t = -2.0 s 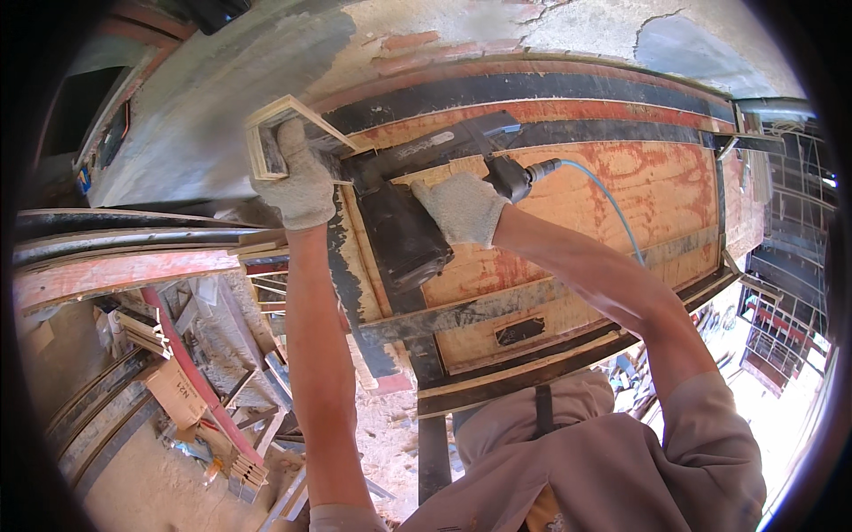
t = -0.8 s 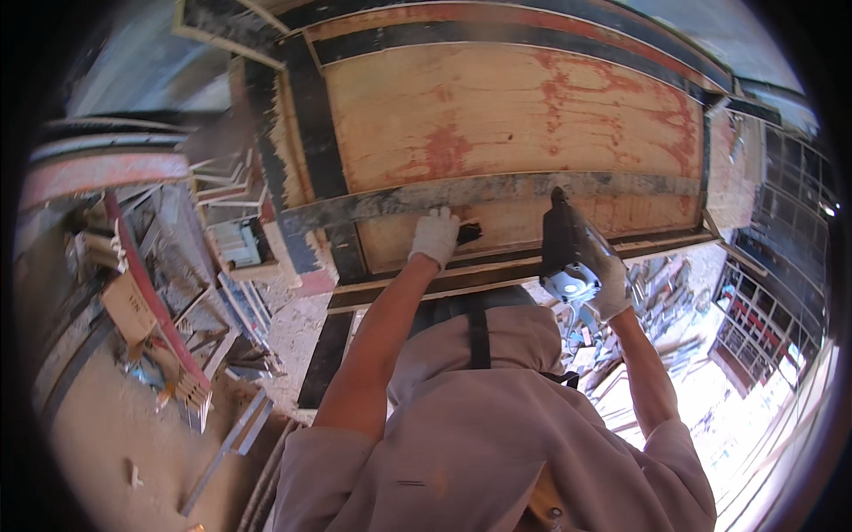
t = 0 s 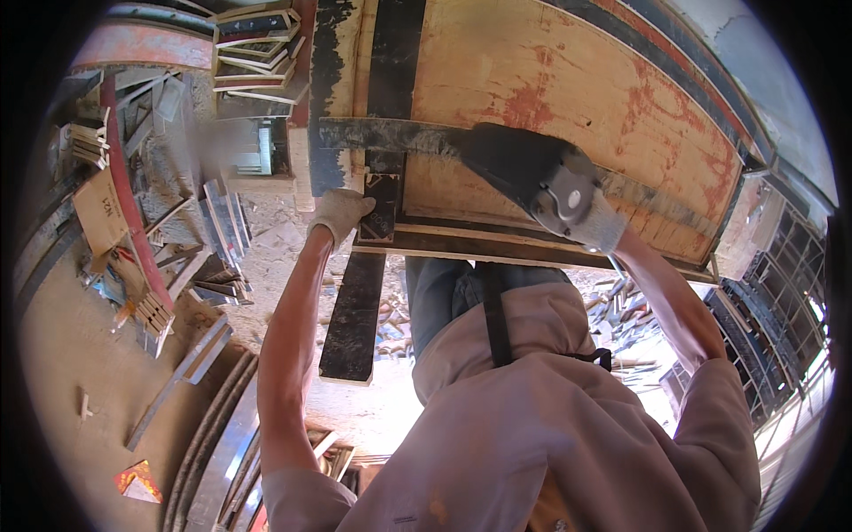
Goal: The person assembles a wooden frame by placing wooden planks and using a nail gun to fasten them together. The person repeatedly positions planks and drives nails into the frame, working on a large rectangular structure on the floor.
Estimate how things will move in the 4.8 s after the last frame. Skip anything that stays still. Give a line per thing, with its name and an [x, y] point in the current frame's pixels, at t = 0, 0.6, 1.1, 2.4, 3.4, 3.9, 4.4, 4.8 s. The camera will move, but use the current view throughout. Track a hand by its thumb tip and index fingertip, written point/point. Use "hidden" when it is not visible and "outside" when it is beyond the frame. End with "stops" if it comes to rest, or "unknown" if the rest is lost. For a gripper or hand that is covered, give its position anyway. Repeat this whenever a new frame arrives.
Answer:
black pneumatic nail gun: [539, 180] [432, 146] [437, 142] [406, 176] [599, 363] [602, 360] [603, 358] [701, 294]
left hand: [364, 208]/[361, 209] [375, 198]/[367, 203] [376, 197]/[366, 203] [294, 356]/[319, 336] [283, 262]/[279, 246] [589, 253]/[576, 235] [724, 313]/[723, 297] [743, 317]/[744, 310]
right hand: [538, 209]/[530, 182] [451, 178]/[458, 183] [457, 172]/[459, 180] [445, 202]/[444, 206] [574, 367]/[576, 366] [511, 371]/[507, 372] [591, 353]/[587, 352] [692, 297]/[693, 296]

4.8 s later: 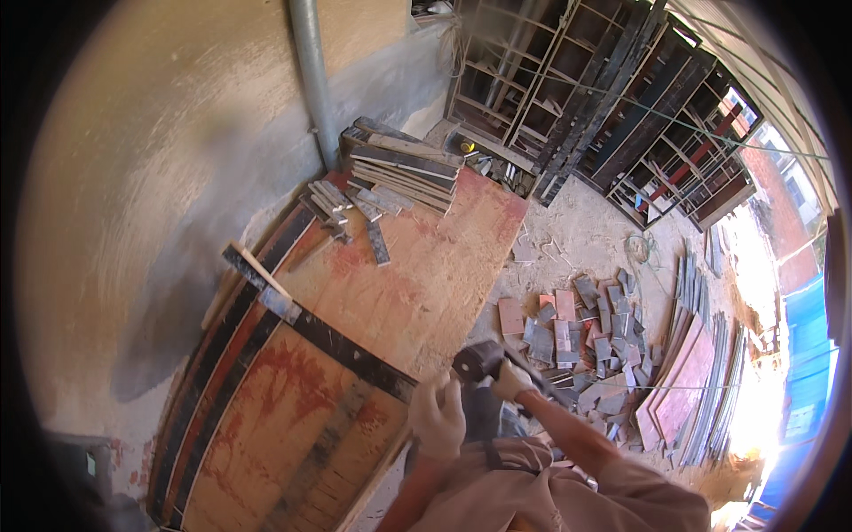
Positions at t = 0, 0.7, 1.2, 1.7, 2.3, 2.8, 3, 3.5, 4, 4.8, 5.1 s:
black pneumatic nail gun: [490, 368] [442, 267] stops
dark plywood plank: hidden hidden hidden hidden [392, 152] [394, 149] [418, 132] [389, 322] [281, 423] stops
short gray wood piece: hidden hidden hidden hidden hidden hidden hidden hidden hidden [383, 210] [324, 332]
light tan plank: [415, 149] [415, 149] [415, 150] [404, 156] [405, 168] stops
left hand: [451, 384]/[442, 379] [418, 446]/[408, 449] [414, 460]/[412, 462] [419, 433]/[417, 435] [414, 461]/[413, 462] [422, 447]/[417, 445] [429, 445]/[420, 443] [427, 406]/[429, 409] [452, 393]/[451, 390] [454, 397]/[445, 386] [461, 388]/[458, 384]
right hand: [494, 382]/[505, 365] [431, 229]/[436, 208] [434, 196]/[433, 172] [435, 194]/[433, 174] [431, 192]/[435, 172] [439, 181]/[447, 170] [444, 168]/[451, 167] [455, 299]/[454, 293] [385, 282]/[391, 281] [403, 231]/[410, 228] [358, 333]/[358, 325]

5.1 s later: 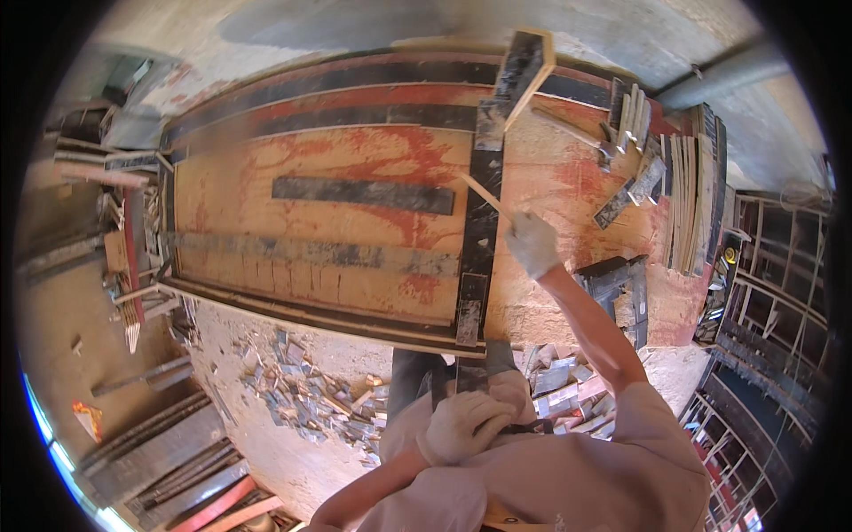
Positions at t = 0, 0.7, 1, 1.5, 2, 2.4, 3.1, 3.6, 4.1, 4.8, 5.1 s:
black pneumatic nail gun: [612, 286] [612, 286] [612, 286] [612, 286] [612, 286] [612, 286] [612, 286] [612, 286] [612, 286] [607, 287] [677, 209]
long weathered gray plank: [306, 251] [251, 268] [261, 295] [230, 246] [232, 104] [333, 63] [316, 66] [288, 50] [296, 47] [298, 48] [302, 53]
short gray wood piece: [489, 198] [410, 193] stops
left hand: [504, 420]/[507, 415] [285, 323]/[303, 304] [222, 294]/[246, 259] [208, 233]/[220, 204] [214, 101]/[214, 99] [214, 100]/[224, 91] [222, 88]/[229, 80] [480, 20]/[480, 13] [487, 27]/[490, 24] [506, 29]/[507, 30] [510, 35]/[506, 36]
right hand: [508, 230]/[516, 224] [433, 292]/[432, 255] [453, 394]/[437, 387] [619, 303]/[612, 282] [571, 64]/[564, 69] [511, 47]/[526, 41] [514, 43]/[523, 52] [517, 46]/[523, 42] [526, 63]/[534, 52] [596, 299]/[617, 289] [645, 241]/[648, 237]

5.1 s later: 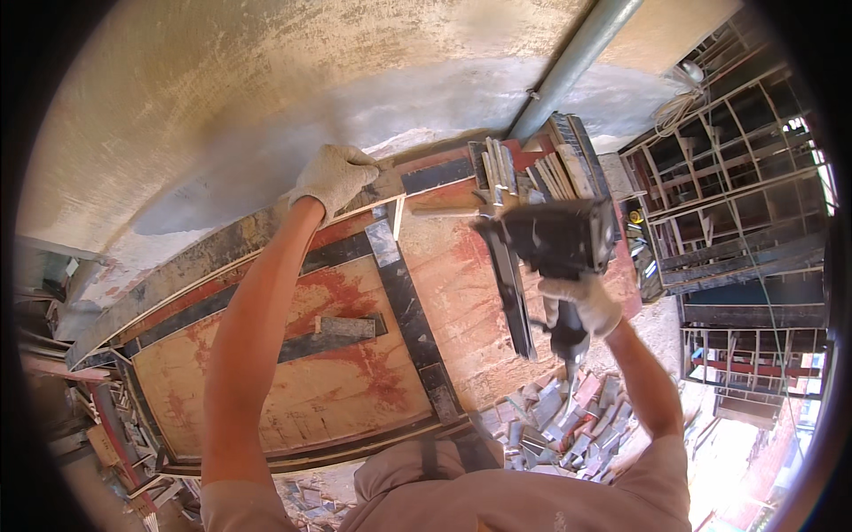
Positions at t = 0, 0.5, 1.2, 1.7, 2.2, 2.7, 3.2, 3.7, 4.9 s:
black pneumatic nail gun: [552, 253] [462, 147] [458, 123] [458, 114] [430, 135] [426, 129] [537, 236] [535, 476] [420, 295]
short gray wood piece: [346, 327] [346, 327] [346, 327] [346, 327] [346, 327] [346, 327] [346, 327] [347, 319] [387, 227]
left hand: [372, 172]/[370, 172] [379, 172]/[374, 170] [379, 172]/[375, 170] [373, 171]/[375, 171] [365, 169]/[366, 169] [363, 165]/[365, 165] [334, 179]/[338, 175] [332, 327]/[331, 311] [386, 230]/[388, 225]
right hand: [541, 287]/[543, 280] [499, 194]/[514, 193] [499, 167]/[503, 168] [486, 152]/[498, 165] [451, 160]/[454, 176] [449, 154]/[450, 169] [553, 257]/[562, 268] [522, 487]/[527, 489] [387, 302]/[396, 322]

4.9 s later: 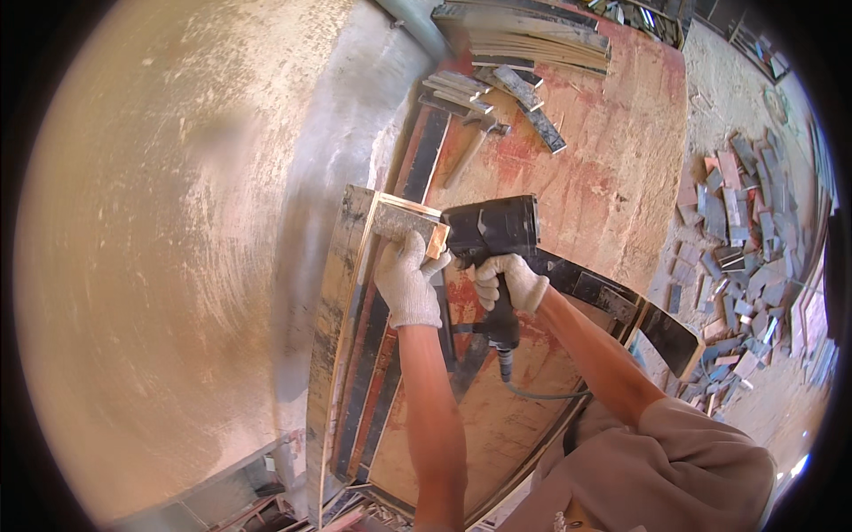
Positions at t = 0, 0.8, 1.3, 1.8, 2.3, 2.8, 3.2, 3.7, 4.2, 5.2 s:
black pneumatic nail gun: [486, 246] [449, 244] [445, 243] [505, 241] [356, 73] [347, 148] [342, 139] [385, 111] hidden [815, 277]
long weathered gray plank: [330, 332] [331, 296] [330, 295] [319, 394] [323, 377] [324, 373] [322, 380] [317, 420] stops
dark plywood plank: [471, 362] [471, 362] [471, 362] [471, 362] [471, 362] [471, 362] [471, 362] [471, 362] [474, 351] [519, 378]
left hand: [411, 231]/[413, 225] [377, 245]/[360, 188] [378, 245]/[347, 184] [381, 237]/[325, 183] [352, 229]/[396, 213] [369, 220]/[409, 216] [367, 221]/[408, 214] [398, 215]/[423, 209] [470, 380]/[446, 377] [502, 345]/[517, 339]
right hand: [477, 274]/[500, 282] [453, 268]/[450, 273] [454, 264]/[443, 264] [519, 256]/[487, 248] [416, 125]/[444, 141] [393, 176]/[403, 172] [392, 170]/[396, 167] [433, 130]/[440, 134] unknown

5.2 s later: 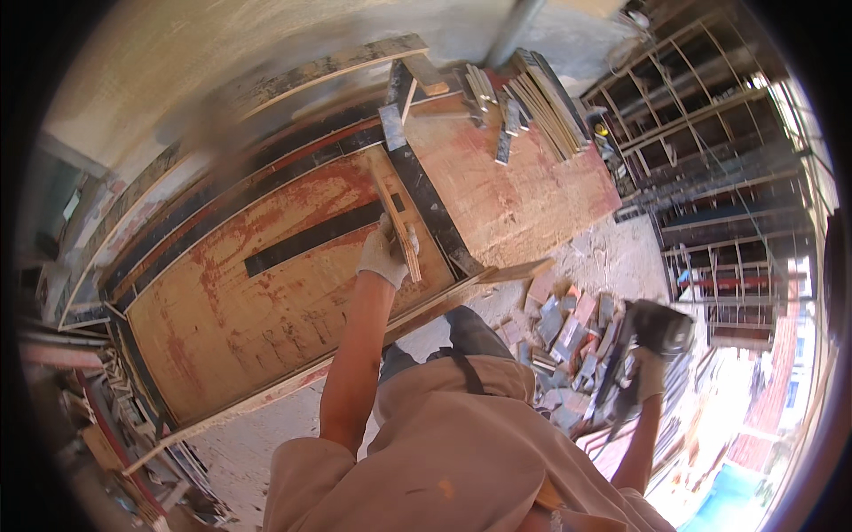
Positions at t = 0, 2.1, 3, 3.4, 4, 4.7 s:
black pneumatic nail gun: [646, 346] [545, 257] [550, 264] [543, 263] [551, 255] [551, 195]
dark plywood plank: [395, 223] [453, 305] [325, 155] [486, 146] [484, 147] [487, 138]
left hand: [381, 213]/[397, 215] [445, 304]/[429, 295] [345, 204]/[327, 187] [441, 127]/[408, 114] [439, 132]/[412, 116] [445, 130]/[419, 115]
right hand: [636, 352]/[633, 359] [543, 272]/[544, 268] [550, 276]/[551, 278] [540, 274]/[541, 274] [551, 269]/[552, 273] [550, 213]/[548, 210]

